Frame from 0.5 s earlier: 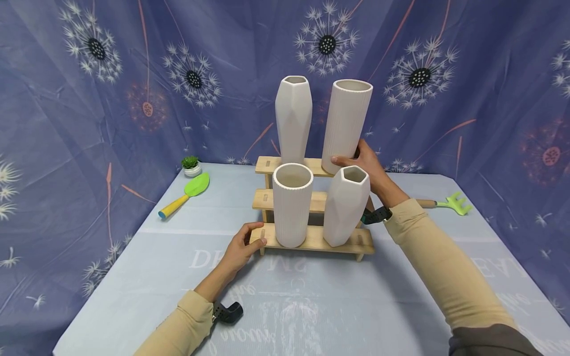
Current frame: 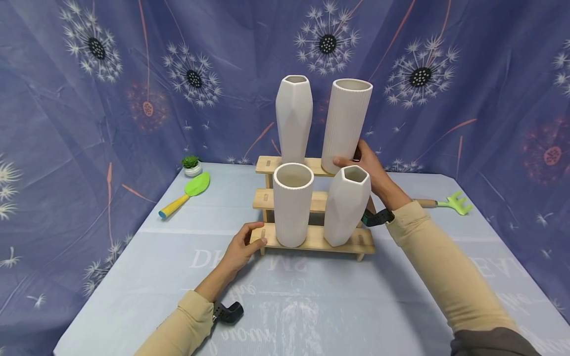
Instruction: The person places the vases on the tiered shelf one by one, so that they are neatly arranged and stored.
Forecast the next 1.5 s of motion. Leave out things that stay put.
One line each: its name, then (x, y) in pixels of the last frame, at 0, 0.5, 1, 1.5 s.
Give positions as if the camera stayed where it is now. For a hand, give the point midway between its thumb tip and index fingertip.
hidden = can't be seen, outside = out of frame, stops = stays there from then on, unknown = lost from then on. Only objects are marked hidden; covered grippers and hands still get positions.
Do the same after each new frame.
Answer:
left hand: (264, 233) (264, 233) (262, 233) (253, 231)
right hand: (342, 149) (362, 156) (375, 164) (383, 178)

